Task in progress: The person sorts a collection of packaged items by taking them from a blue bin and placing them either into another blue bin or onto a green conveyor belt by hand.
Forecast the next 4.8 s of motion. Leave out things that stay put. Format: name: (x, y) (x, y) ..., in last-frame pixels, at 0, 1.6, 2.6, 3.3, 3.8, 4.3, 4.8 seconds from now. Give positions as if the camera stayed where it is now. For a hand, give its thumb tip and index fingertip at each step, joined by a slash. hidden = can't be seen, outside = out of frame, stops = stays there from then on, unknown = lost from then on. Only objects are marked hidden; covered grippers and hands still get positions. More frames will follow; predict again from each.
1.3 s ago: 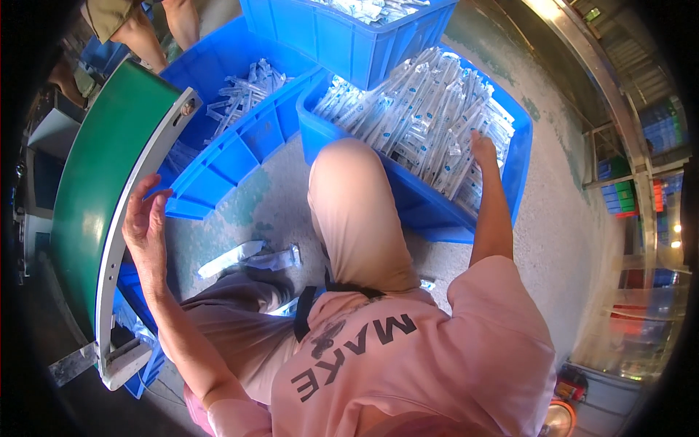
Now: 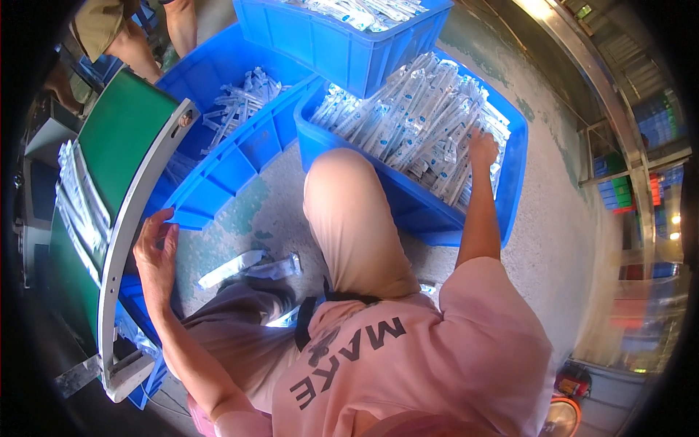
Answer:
bundle of long white plastic packets: (83, 210) (83, 210) (73, 210) (269, 296) (502, 129) (473, 134) (470, 127)
left hand: (174, 226)/(168, 212) (167, 228)/(163, 213) (112, 220)/(112, 212) (205, 233)/(211, 225) (161, 188)/(148, 158) (163, 195)/(155, 175) (162, 189)/(158, 171)
right hand: (470, 127)/(480, 139) (422, 153)/(443, 132) (94, 205)/(91, 178) (276, 306)/(257, 305) (490, 132)/(506, 128) (468, 129)/(477, 132) (465, 121)/(472, 119)

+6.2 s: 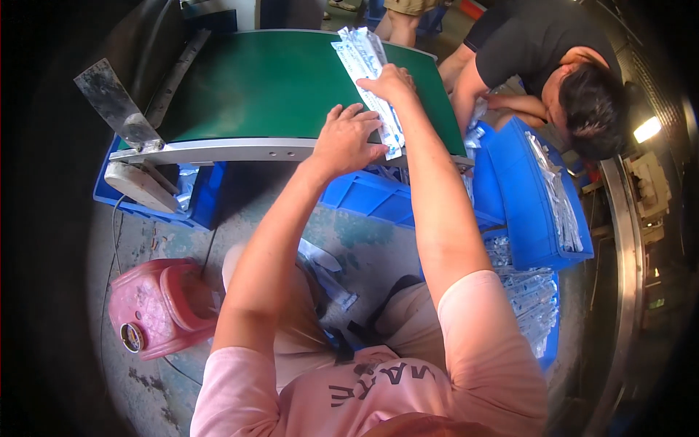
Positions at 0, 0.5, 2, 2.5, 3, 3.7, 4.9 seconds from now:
bundle of long white plastic packets: (372, 90) (386, 236) hidden hidden hidden hidden hidden
bundle of long white plastic packets: hidden hidden hidden (226, 79) (226, 79) (366, 99) (535, 338)
left hand: (383, 148)/(377, 124) (337, 94)/(364, 95) (417, 175)/(419, 155) (364, 121)/(362, 101) (209, 101)/(188, 94) (351, 110)/(347, 102) (492, 256)/(490, 221)
right hand: (361, 83)/(384, 75) (373, 260)/(364, 241) (500, 354)/(499, 355) (504, 199)/(506, 183) (399, 88)/(410, 92) (361, 110)/(369, 95) (499, 348)/(513, 337)

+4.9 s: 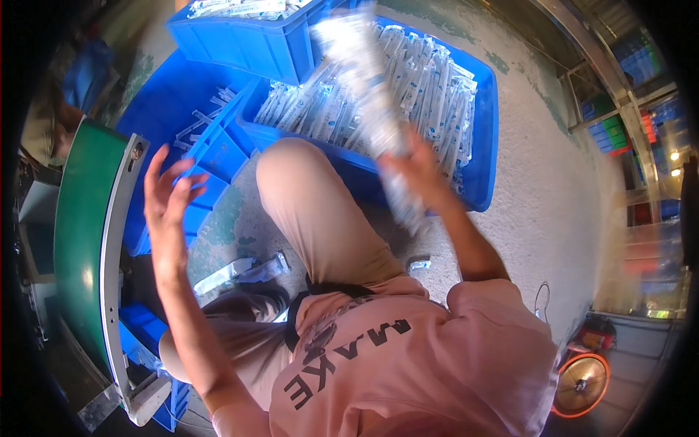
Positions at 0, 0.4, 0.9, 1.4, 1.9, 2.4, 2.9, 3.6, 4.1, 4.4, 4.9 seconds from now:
bundle of long white plastic packets: (377, 118) (478, 102) (468, 108) hidden hidden hidden hidden hidden hidden hidden hidden
bundle of long white plastic packets: hidden hidden hidden hidden hidden (75, 273) (91, 174) (158, 277) (231, 247) (473, 117) (480, 135)
left hand: (186, 174)/(171, 146) (126, 232)/(130, 219) (132, 236)/(137, 227) (111, 223)/(111, 213) (82, 258)/(78, 253) (84, 322)/(73, 325) (96, 301)/(95, 303) (65, 284)/(67, 255) (167, 209)/(161, 182) (120, 221)/(109, 194) (134, 226)/(127, 204)
right hand: (385, 159)/(390, 126) (471, 108)/(490, 97) (459, 101)/(465, 104) (469, 101)/(470, 97) (196, 49)/(185, 33) (104, 152)/(98, 149) (87, 180)/(95, 154) (154, 298)/(144, 281) (256, 280)/(243, 256) (463, 116)/(485, 99) (476, 133)/(489, 127)

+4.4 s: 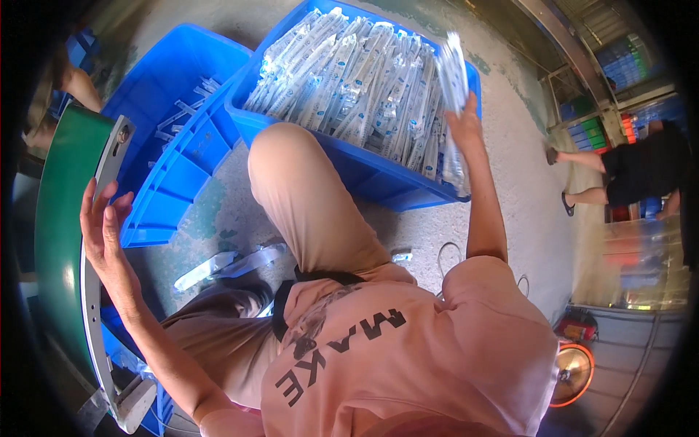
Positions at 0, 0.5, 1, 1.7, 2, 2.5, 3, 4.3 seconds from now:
bundle of long white plastic packets: (455, 111) (459, 131) (446, 133) hidden hidden hidden hidden hidden
bundle of long white plastic packets: hidden hidden hidden hidden hidden hidden (61, 183) (239, 236)
left hand: (106, 206)/(94, 179) (120, 213)/(112, 191) (117, 219)/(112, 200) (67, 276)/(61, 274) (75, 281)/(70, 276) (70, 293)/(61, 292) (80, 332)/(81, 341) (167, 204)/(152, 184)
right hand: (445, 111)/(467, 95) (455, 128)/(468, 123) (442, 128)/(449, 128) (120, 115)/(109, 102) (105, 138)/(98, 123) (98, 139)/(95, 132) (68, 152)/(83, 124) (245, 255)/(237, 246)

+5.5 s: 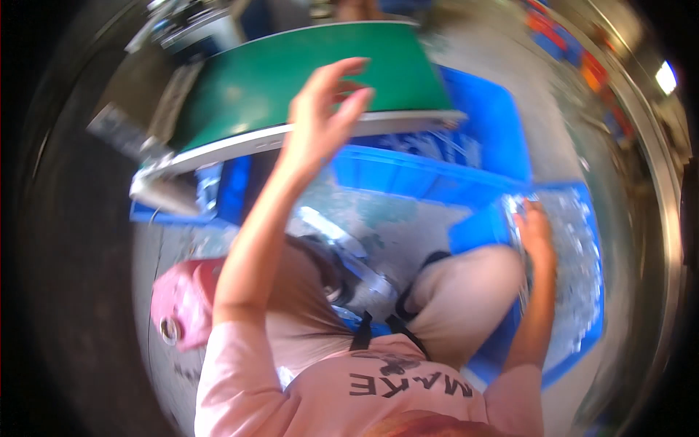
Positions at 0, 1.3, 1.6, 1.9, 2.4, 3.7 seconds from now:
bundle of long white plastic packets: hidden (386, 68) (386, 68) (386, 68) (386, 68) (374, 247)
right hand: (513, 215)/(520, 201) (444, 88)/(440, 80) (449, 76)/(448, 67) (471, 119)/(468, 109) (411, 64)/(422, 64) (388, 262)/(363, 265)

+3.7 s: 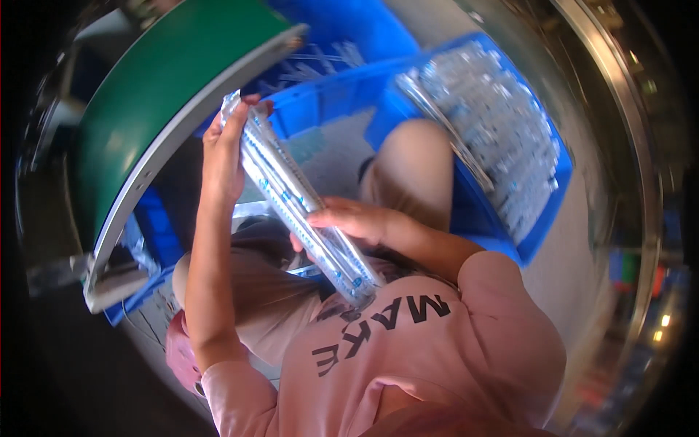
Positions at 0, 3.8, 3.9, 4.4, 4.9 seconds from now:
bundle of long white plastic packets: (295, 202) hidden hidden (508, 195) (508, 195)
bundle of long white plastic packets: hidden (161, 8) (161, 8) (161, 64) (202, 125)
left hand: (241, 104)/(257, 97) (88, 267)/(63, 285) (81, 189)/(68, 187) (183, 109)/(172, 101) (118, 123)/(141, 98)

